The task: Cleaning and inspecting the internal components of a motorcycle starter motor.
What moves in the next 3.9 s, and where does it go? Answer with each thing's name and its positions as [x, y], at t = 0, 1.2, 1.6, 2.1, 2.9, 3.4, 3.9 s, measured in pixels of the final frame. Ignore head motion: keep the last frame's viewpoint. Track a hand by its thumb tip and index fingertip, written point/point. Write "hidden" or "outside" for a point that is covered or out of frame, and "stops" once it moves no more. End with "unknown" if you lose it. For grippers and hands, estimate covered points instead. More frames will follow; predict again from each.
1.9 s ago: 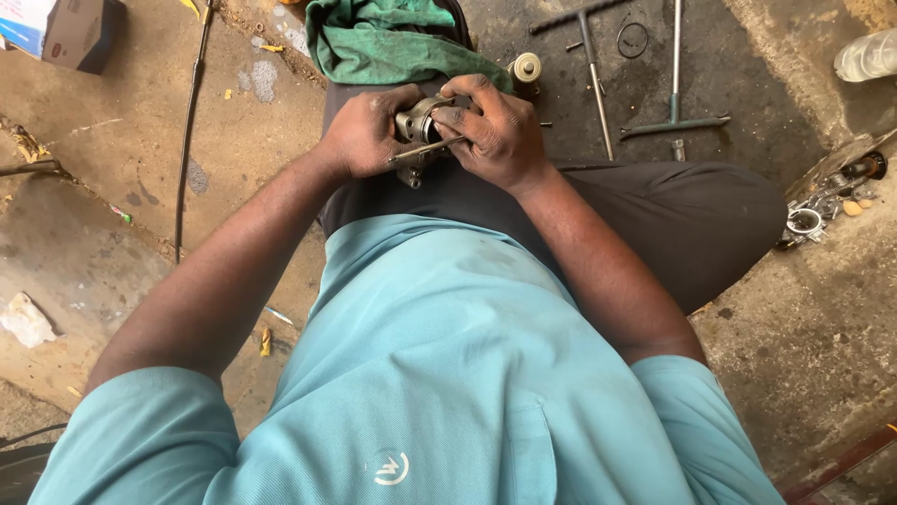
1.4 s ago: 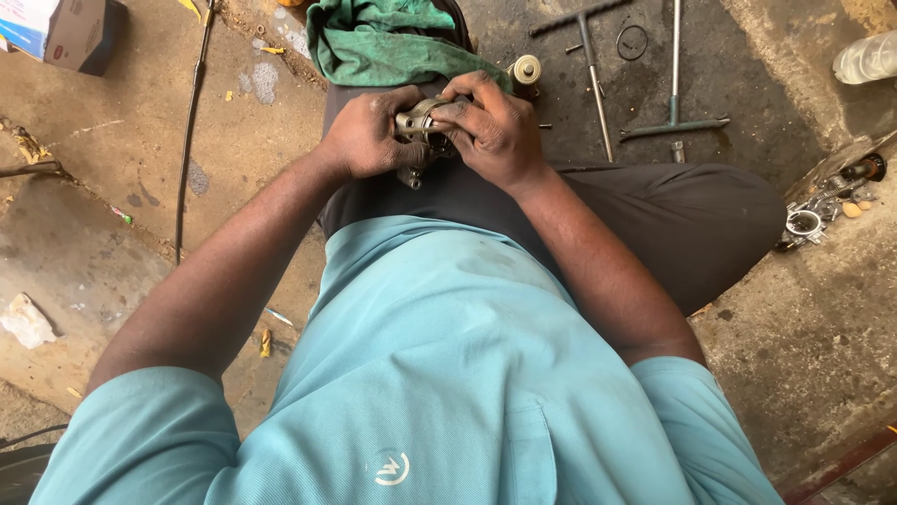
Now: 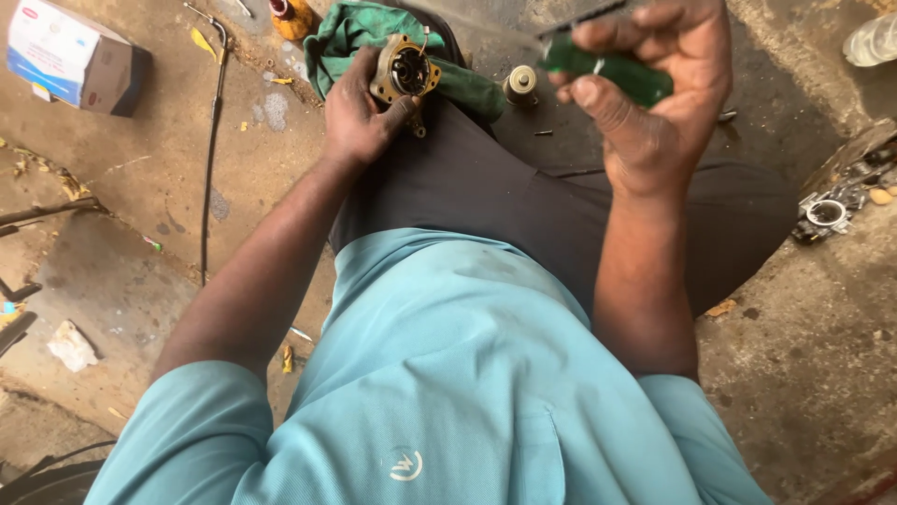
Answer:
metal starter motor housing: [405, 73] [399, 79] [400, 77] [399, 79] [400, 79] [395, 80] [379, 81]
green-handled screwdriver: [554, 52] [477, 90] [479, 95] [479, 85] [490, 96] [477, 85] [474, 96]
left hand: [415, 101]/[391, 56] [409, 106]/[387, 61] [411, 107]/[385, 54] [407, 107]/[383, 59] [409, 108]/[377, 55] [405, 109]/[378, 61] [397, 116]/[366, 69]
right hand: [574, 69]/[618, 23] [504, 107]/[521, 90] [495, 106]/[519, 68] [510, 99]/[528, 64] [509, 89]/[535, 66] [505, 94]/[531, 71] [501, 89]/[523, 65]

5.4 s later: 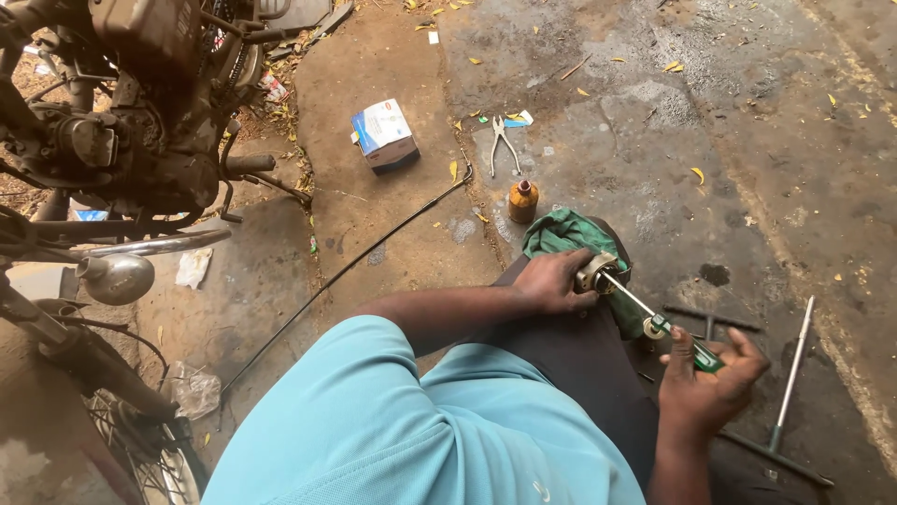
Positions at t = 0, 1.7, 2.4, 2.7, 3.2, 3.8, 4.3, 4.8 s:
metal starter motor housing: [598, 274] [618, 273] [621, 284] [598, 279] [600, 276] [608, 277] [601, 279] [596, 281]
green-handled screwdriver: [662, 324] hidden hidden hidden [648, 337] [656, 333] [634, 333] [628, 332]
left hand: [595, 298]/[590, 263] [609, 296]/[614, 253] [613, 307]/[618, 261] [592, 302]/[602, 261] [602, 298]/[601, 269] [612, 298]/[605, 273] [602, 299]/[603, 270] [595, 302]/[593, 276]

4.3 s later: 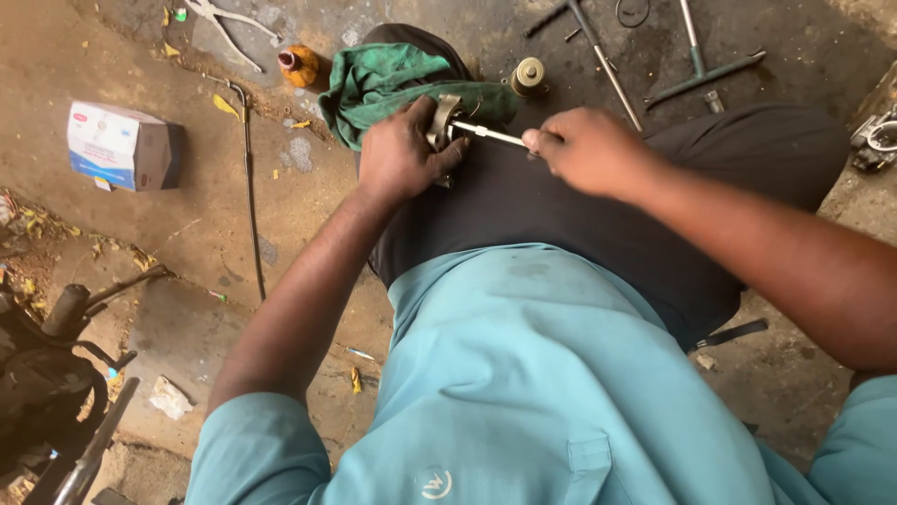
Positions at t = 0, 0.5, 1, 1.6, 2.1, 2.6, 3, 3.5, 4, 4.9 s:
metal starter motor housing: [444, 123] [444, 127] [451, 129] [387, 128] [389, 132] [392, 136] [399, 135] [402, 124] [328, 135] [152, 131]
green-handled screwdriver: [521, 142] [517, 149] [505, 141] [537, 159] [479, 166] [459, 157] [466, 152] [489, 141] [557, 93] outside
left hand: [465, 142]/[437, 111] [466, 147]/[437, 122] [468, 150]/[437, 114] [414, 147]/[373, 84] [421, 147]/[375, 104] [421, 155]/[386, 92] [424, 157]/[388, 95] [439, 144]/[404, 107] [336, 129]/[314, 105] [45, 155]/[94, 90]
right hand: [528, 141]/[543, 142] [523, 146]/[518, 139] [521, 162]/[511, 148] [537, 174]/[527, 153] [488, 183]/[475, 157] [481, 185]/[468, 161] [474, 174]/[472, 157] [501, 152]/[485, 132] [568, 113]/[567, 101] [794, 13]/outside

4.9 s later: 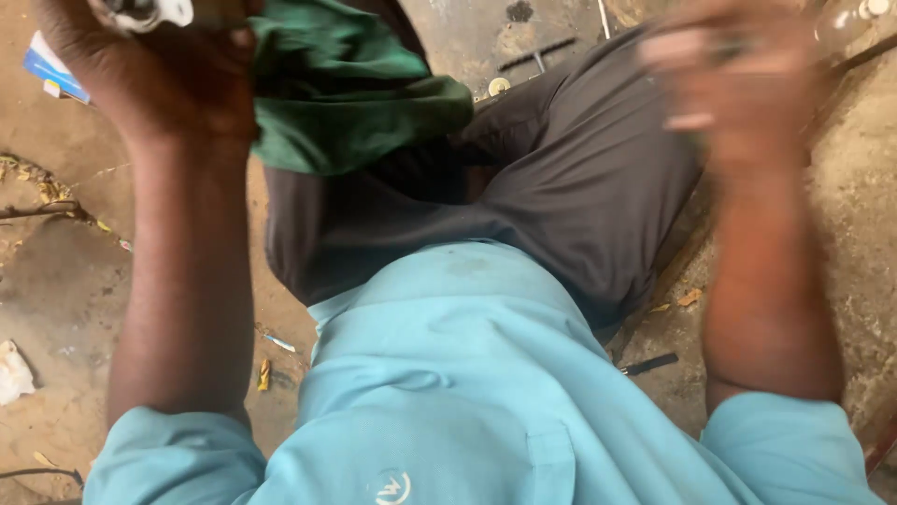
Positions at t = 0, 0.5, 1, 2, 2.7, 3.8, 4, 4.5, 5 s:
metal starter motor housing: [161, 11] outside outside [570, 9] [571, 33] outside outside [575, 21] [575, 4]
green-handled screwdriver: [726, 49] [583, 47] [598, 24] outside [682, 83] [563, 95] outside [619, 82] [620, 79]
green cloth rag: [350, 91] [421, 103] [773, 98] [564, 39] [625, 107] [556, 59] [585, 47] stops
right hand: [663, 60]/[677, 50] [515, 92]/[516, 65] outside outside [644, 82]/[641, 67] [536, 97]/[545, 99] [648, 32]/[643, 37] [582, 51]/[599, 17] [583, 56]/[598, 19]

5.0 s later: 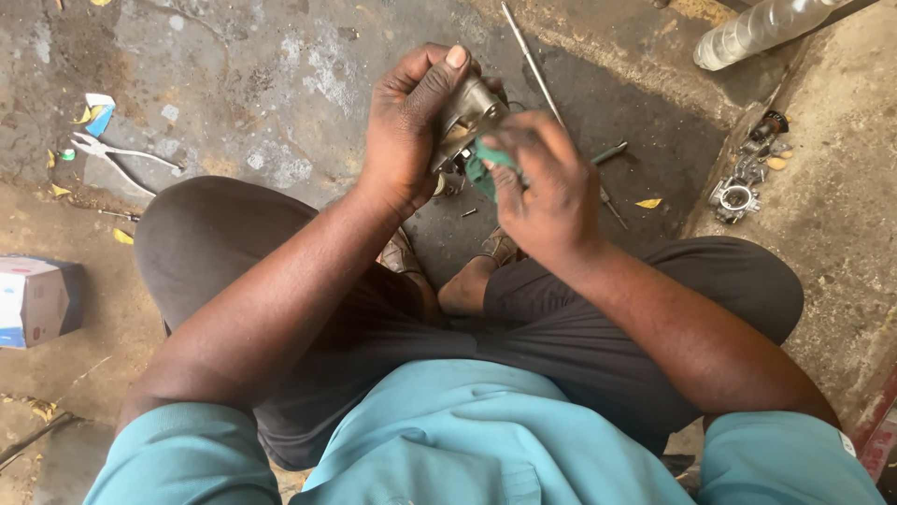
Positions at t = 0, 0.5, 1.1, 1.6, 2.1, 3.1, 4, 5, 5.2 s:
metal starter motor housing: [467, 121] [460, 114] [465, 121] [459, 115] [466, 125] [455, 122] [476, 188] [440, 154] [446, 151]
green-handled screwdriver: [532, 170] [532, 161] [535, 179] [546, 176] [591, 185] [525, 187] [560, 94] [780, 209] [685, 298]
green cloth rag: [491, 166] [493, 172] [496, 179] [480, 191] [522, 190] [470, 194] [512, 114] [474, 81] [478, 73]
left hand: [457, 63]/[471, 74] [435, 44]/[449, 65] [439, 54]/[461, 70] [415, 45]/[451, 58] [430, 54]/[469, 70] [428, 57]/[458, 71] [500, 117]/[514, 128] [410, 43]/[477, 60] [411, 42]/[478, 63]
right hand: [490, 159]/[492, 132] [504, 154]/[497, 138] [489, 165]/[502, 149] [506, 165]/[515, 153] [512, 172]/[536, 156] [501, 157]/[499, 143] [569, 108]/[559, 90] [770, 248]/[727, 206] [625, 264]/[595, 249]

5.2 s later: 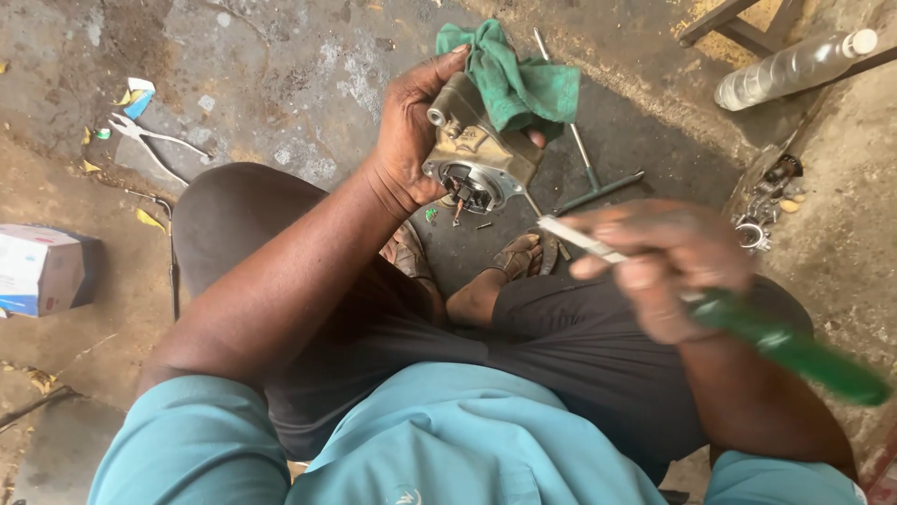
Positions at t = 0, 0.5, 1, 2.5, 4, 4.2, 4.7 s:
metal starter motor housing: [476, 151] [490, 157] [493, 165] [496, 122] [510, 154] stops
green-handled screwdriver: [701, 302] [604, 291] [623, 280] [555, 226] [524, 221] [526, 230] [517, 237]
green cloth rag: [514, 81] [521, 93] [528, 99] [485, 58] [474, 79] stops
left hand: [455, 48]/[515, 72] [465, 65]/[519, 90] [474, 73]/[512, 100] [429, 52]/[475, 60] [492, 79]/[486, 119] [490, 76]/[489, 115] [483, 82]/[485, 112]
right hand: [644, 266]/[616, 250] [542, 243]/[541, 229] [552, 231]/[550, 222] [539, 211]/[537, 208] [524, 186]/[520, 171] [524, 189]/[518, 175] [521, 197]/[512, 183]

